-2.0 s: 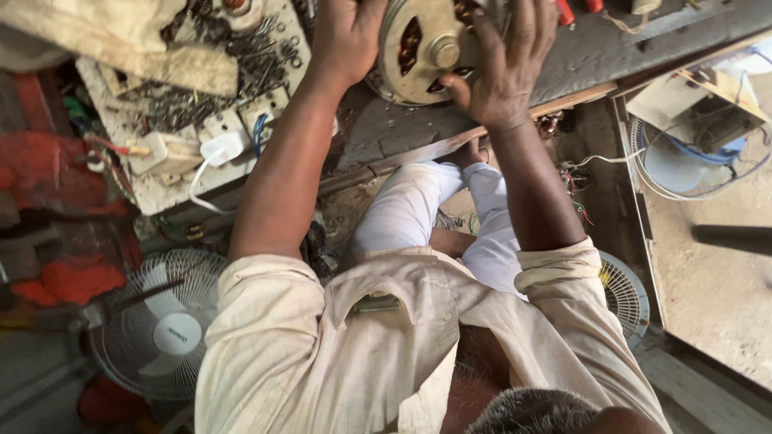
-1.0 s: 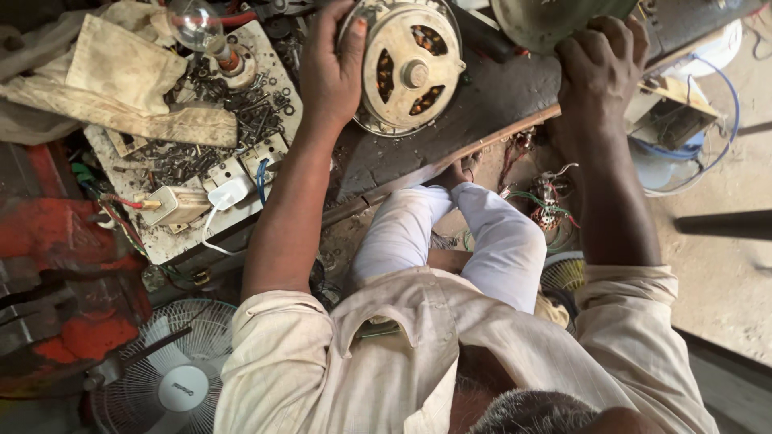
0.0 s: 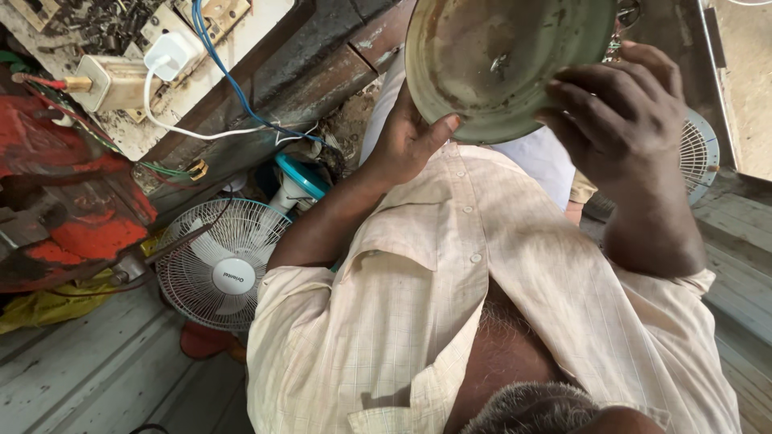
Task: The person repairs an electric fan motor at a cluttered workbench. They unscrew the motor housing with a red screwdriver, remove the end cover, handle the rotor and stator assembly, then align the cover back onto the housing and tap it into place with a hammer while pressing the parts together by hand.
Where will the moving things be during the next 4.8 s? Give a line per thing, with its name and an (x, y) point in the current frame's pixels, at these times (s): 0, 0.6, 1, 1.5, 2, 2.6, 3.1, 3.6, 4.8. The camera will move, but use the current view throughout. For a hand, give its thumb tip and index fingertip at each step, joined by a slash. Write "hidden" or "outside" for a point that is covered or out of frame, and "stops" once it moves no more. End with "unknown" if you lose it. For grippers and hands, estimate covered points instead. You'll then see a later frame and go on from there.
maroon motor cover with green interior: (509, 54) (499, 58) (500, 58) (493, 58) (492, 61) (483, 57) (479, 80) (522, 33) (662, 11)
left hand: (451, 122)/(436, 64) (456, 125)/(442, 70) (456, 127)/(443, 75) (451, 126)/(442, 75) (451, 124)/(442, 75) (444, 121)/(435, 70) (439, 135)/(431, 92) (443, 108)/(455, 67) outside
right hand: (539, 118)/(550, 90) (507, 94)/(505, 72) (503, 92)/(501, 81) (493, 103)/(488, 83) (494, 99)/(493, 93) (559, 19)/(556, 4) unknown

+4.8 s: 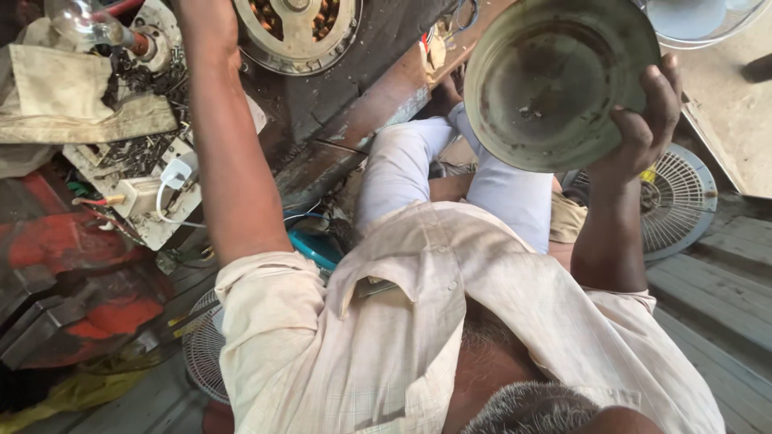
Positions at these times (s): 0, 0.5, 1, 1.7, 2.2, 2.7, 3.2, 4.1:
maroon motor cover with green interior: (561, 81) (519, 80) (504, 105) (459, 135) (491, 109) (478, 116) (553, 76) (625, 76)
right hand: (585, 106)/(620, 111) (534, 101)/(578, 99) (556, 116)/(566, 118) (490, 145)/(506, 140) (512, 132)/(546, 127) (507, 140)/(533, 135) (582, 94)/(587, 107) (606, 107)/(638, 120)

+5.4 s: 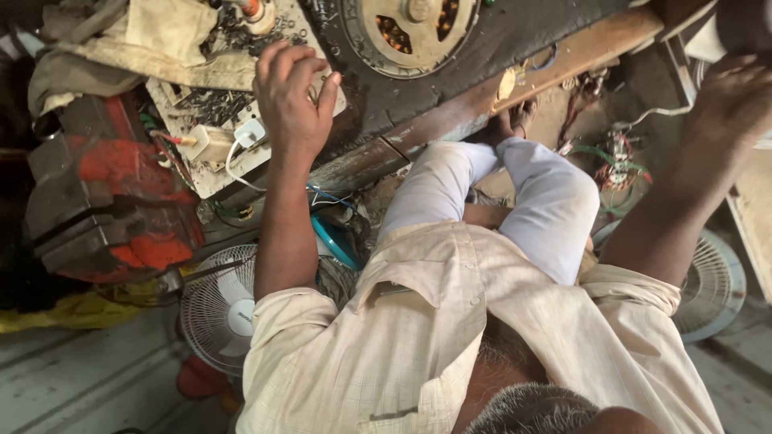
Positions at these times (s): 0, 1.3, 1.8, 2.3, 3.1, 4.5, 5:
round fan motor assembly with copper windings: (410, 22) (410, 22) hidden hidden (446, 9) hidden hidden
maroon motor cover with green interior: (745, 24) (460, 74) (447, 17) (440, 20) (462, 61) (437, 18) (444, 10)
left hand: (337, 76)/(322, 70) (433, 96)/(397, 37) unknown
right hand: outside (496, 107)/(514, 61) (480, 15)/(502, 1) (474, 32)/outside (492, 105)/(526, 32) (481, 32)/outside outside

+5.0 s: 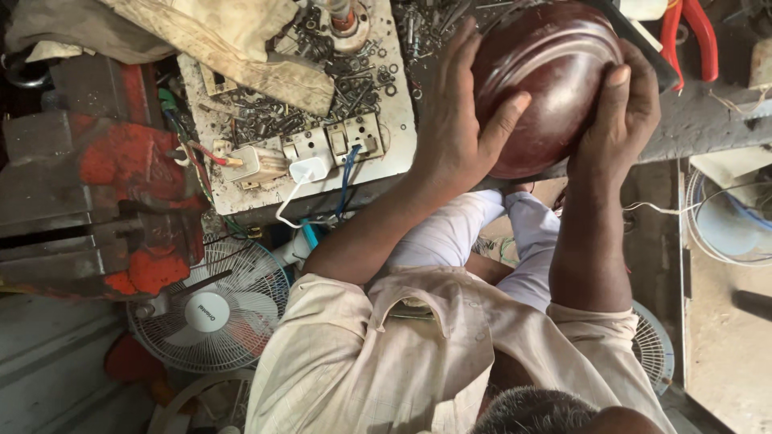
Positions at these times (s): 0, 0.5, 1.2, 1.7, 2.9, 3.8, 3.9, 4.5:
round fan motor assembly with copper windings: hidden (525, 13) (512, 18) (530, 23) (514, 30) (512, 24) (513, 22) (518, 48)
maroon motor cover with green interior: (545, 89) (548, 95) (544, 94) (532, 103) (533, 107) (551, 93) (550, 91) (542, 111)
left hand: (523, 101)/(472, 32) (525, 106)/(483, 43) (527, 105)/(480, 45) (514, 127)/(463, 69) (513, 122)/(470, 73) (536, 113)/(481, 70) (535, 110)/(481, 67) (529, 147)/(471, 95)
right hand: (623, 69)/(614, 43) (632, 86)/(622, 54) (625, 64)/(601, 43) (613, 92)/(603, 59) (627, 91)/(617, 62) (644, 49)/(625, 36) (642, 50)/(623, 37) (632, 97)/(632, 62)

